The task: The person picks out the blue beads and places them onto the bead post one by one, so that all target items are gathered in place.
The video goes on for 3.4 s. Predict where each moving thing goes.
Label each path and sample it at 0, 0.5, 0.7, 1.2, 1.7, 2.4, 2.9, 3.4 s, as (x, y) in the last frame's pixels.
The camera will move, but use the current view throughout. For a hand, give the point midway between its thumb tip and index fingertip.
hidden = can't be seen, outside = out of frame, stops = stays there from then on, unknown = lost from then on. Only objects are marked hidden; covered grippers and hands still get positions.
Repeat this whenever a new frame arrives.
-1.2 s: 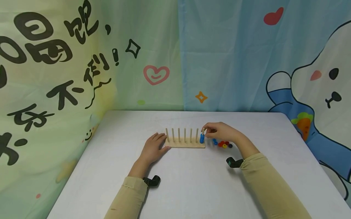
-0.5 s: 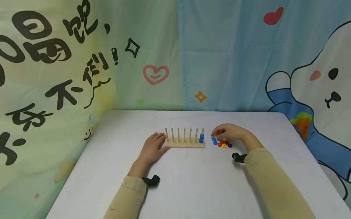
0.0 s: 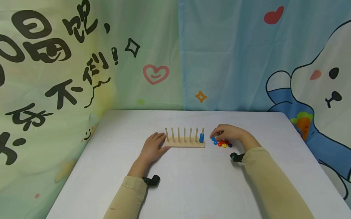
blue bead: (213, 139) (213, 138) (214, 136) (213, 128) (207, 124) (203, 129) (202, 132) (202, 133)
right hand: (216, 138) (216, 137) (217, 136) (217, 128) (210, 126) (206, 130) (206, 133) (217, 140)

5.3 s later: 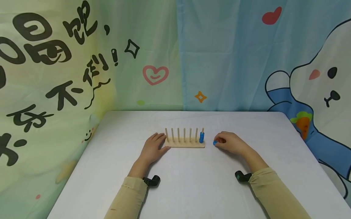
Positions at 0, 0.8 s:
blue bead: (215, 142) (208, 126)
right hand: (218, 142) (212, 127)

